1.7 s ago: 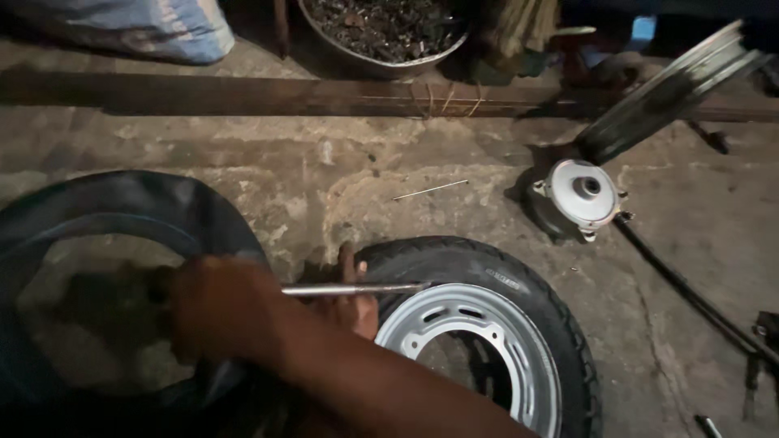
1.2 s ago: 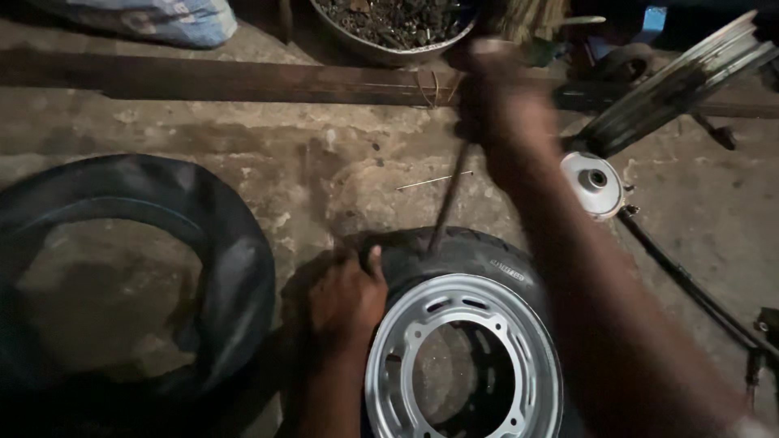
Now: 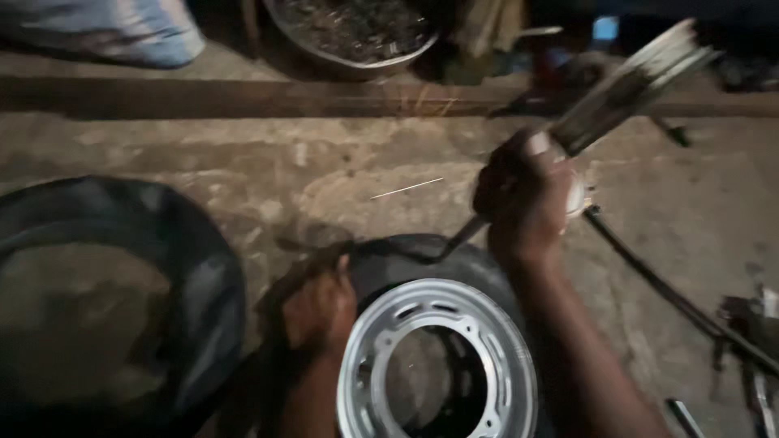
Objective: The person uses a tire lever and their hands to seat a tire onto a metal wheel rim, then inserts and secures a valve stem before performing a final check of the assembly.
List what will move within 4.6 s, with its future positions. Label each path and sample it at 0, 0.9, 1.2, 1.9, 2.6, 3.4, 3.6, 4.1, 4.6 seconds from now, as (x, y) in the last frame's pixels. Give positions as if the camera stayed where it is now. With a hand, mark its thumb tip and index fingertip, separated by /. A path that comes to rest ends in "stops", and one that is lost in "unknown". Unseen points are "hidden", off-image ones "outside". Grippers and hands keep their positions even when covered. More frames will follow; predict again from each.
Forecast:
black tire on silver rim: (432, 371) (436, 383) (455, 387) (457, 375) (437, 400) (529, 430) outside outside outside
metal tire lever: (493, 209) (559, 224) (532, 229) (461, 250) (661, 235) (760, 382) outside outside outside
left hand: (347, 261)/(335, 286) (394, 319)/(360, 266) (404, 314)/(365, 260) (375, 303)/(347, 311) (419, 291)/(388, 249) (494, 352)/(424, 291) outside/(560, 293) outside outside
right hand: (541, 121)/(522, 159) (622, 181)/(596, 195) (596, 166)/(581, 180) (533, 207)/(515, 233) (724, 232)/(695, 249) outside outside outside outside

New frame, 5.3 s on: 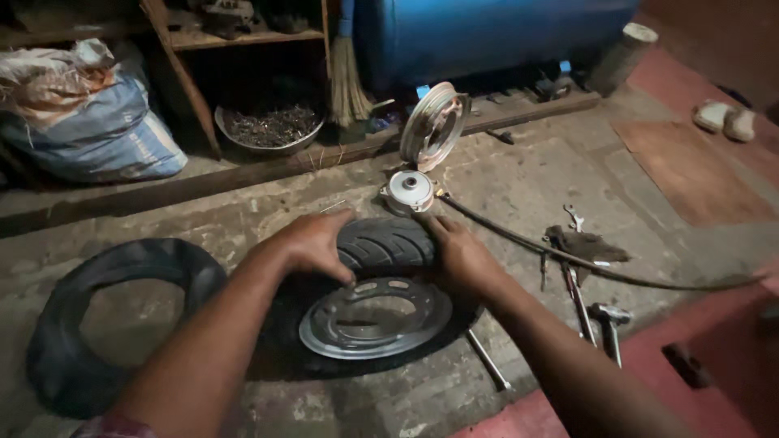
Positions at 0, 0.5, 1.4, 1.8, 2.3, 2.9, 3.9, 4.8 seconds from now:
black tire on silver rim: (371, 302) (418, 310) (356, 271) (345, 253) (386, 260) (363, 298) (468, 251) (410, 247)
left hand: (344, 284)/(349, 215) (398, 232)/(357, 220) (321, 238)/(281, 200) (318, 217)/(279, 189) (363, 249)/(319, 190) (335, 324)/(276, 253) (480, 214)/(425, 165) (400, 209)/(346, 204)
right hand: (423, 281)/(416, 212) (419, 242)/(431, 217) (409, 345)/(426, 308) (380, 350)/(396, 303) (462, 206)/(480, 181) (411, 222)/(405, 185) (477, 275)/(482, 276) (470, 224)/(453, 227)

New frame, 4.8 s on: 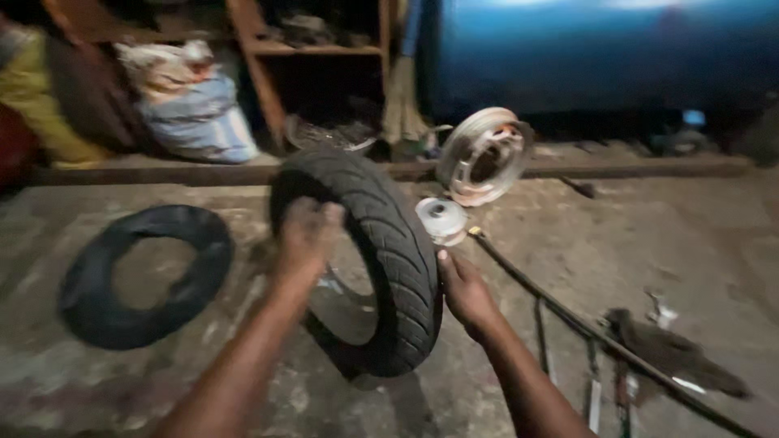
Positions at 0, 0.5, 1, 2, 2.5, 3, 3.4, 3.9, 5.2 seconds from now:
black tire on silver rim: (359, 262) (355, 240) (338, 311) (339, 291) (338, 291) (339, 294) (325, 300) (327, 318) (349, 294)
left hand: (334, 212)/(302, 202) (319, 290)/(292, 211) (311, 258)/(298, 194) (295, 258)/(274, 191) (312, 254)/(312, 195) (324, 250)/(332, 198) (303, 245)/(304, 200) (304, 287)/(273, 211) (314, 280)/(301, 200)
right hand: (442, 257)/(431, 259) (368, 251)/(357, 242) (393, 266)/(394, 262) (329, 297)/(337, 283) (424, 279)/(428, 196) (418, 269)/(432, 205) (424, 284)/(449, 232) (322, 276)/(326, 287) (294, 313)/(342, 280)

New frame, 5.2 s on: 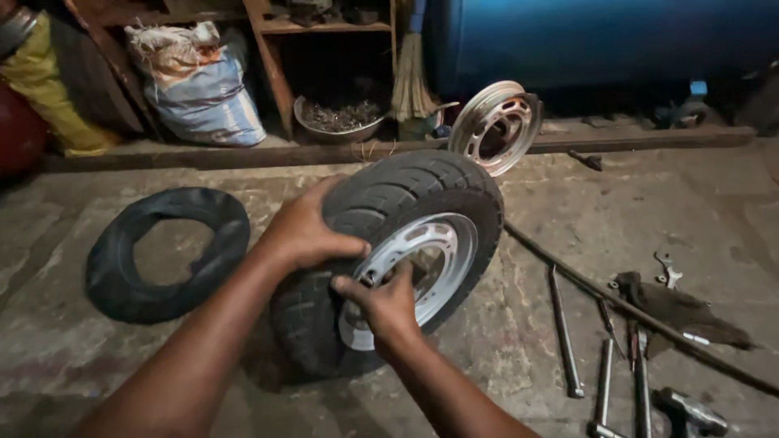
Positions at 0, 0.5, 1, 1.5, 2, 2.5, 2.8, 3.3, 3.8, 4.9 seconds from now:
black tire on silver rim: (389, 265) (393, 267) (391, 264) (391, 275) (386, 267) (383, 279) (372, 282) (367, 290) stops
air hose with brass nozzle: (633, 313) (633, 313) (633, 313) (633, 313) (625, 316) (687, 299) (622, 331) (604, 382) (576, 381) (545, 361)
left hand: (359, 251)/(339, 177) (355, 255)/(318, 183) (377, 257)/(322, 191) (337, 234)/(354, 241) (326, 242)/(354, 241) (321, 253)/(346, 252) (314, 264)/(335, 253) (300, 274)/(318, 264) (301, 275)/(312, 251) (299, 274)/(305, 248)
right hand: (340, 284)/(380, 254) (354, 278)/(382, 252) (373, 283)/(369, 265) (433, 274)/(436, 264) (573, 285)/(585, 281) (524, 239)/(524, 224) (439, 268)/(433, 259) (401, 272)/(404, 269) (391, 283)/(397, 281) (373, 282)/(374, 272)

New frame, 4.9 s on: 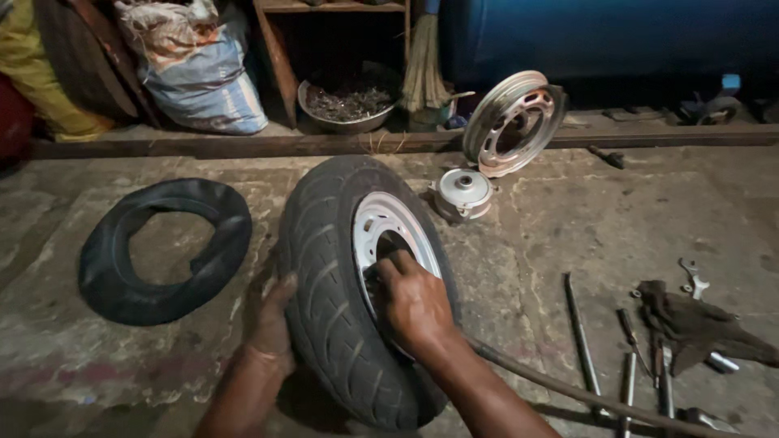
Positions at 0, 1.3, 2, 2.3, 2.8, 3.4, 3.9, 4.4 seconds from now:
black tire on silver rim: (369, 292) (378, 289) (382, 302) (382, 303) (385, 302) (378, 289) (377, 288) (383, 287)
air hose with brass nozzle: (584, 398) outside outside outside outside (582, 419) (545, 362) hidden
left hand: (293, 275)/(300, 244) (314, 272)/(350, 265) (293, 288)/(323, 265) (307, 285)/(331, 264) (310, 288)/(342, 272) (262, 276)/(299, 261) (267, 268)/(306, 255) (312, 270)/(338, 258)
right hand: (375, 284)/(376, 272) (428, 284)/(427, 271) (405, 298)/(416, 283) (407, 297)/(414, 285) (411, 301)/(420, 289) (380, 307)/(387, 292) (372, 294)/(369, 282) (403, 290)/(398, 271)

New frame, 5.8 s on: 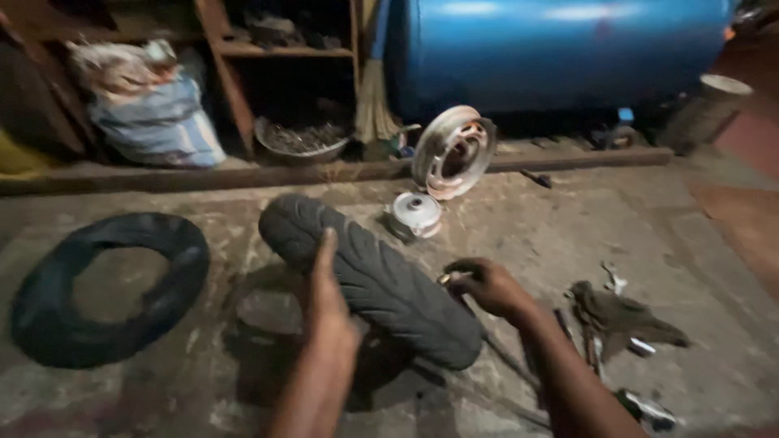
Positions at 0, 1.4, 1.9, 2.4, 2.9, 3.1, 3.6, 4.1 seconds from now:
black tire on silver rim: (371, 282) (375, 237) (297, 279) (300, 261) (300, 258) (297, 257) (296, 272) (304, 287)
air hose with brass nozzle: (499, 399) hidden (443, 320) stops
left hand: (330, 233)/(351, 240) (362, 217)/(367, 212) (270, 252)/(253, 163) (282, 253)/(260, 164) (280, 249)/(261, 160) (276, 244)/(257, 161) (282, 246)/(242, 166) (308, 211)/(270, 202)
right hand: (448, 274)/(441, 267) (381, 223)/(422, 162) (345, 226)/(346, 144) (338, 234)/(298, 149) (349, 231)/(321, 148) (348, 217)/(333, 146) (350, 219)/(370, 171) (323, 259)/(309, 258)

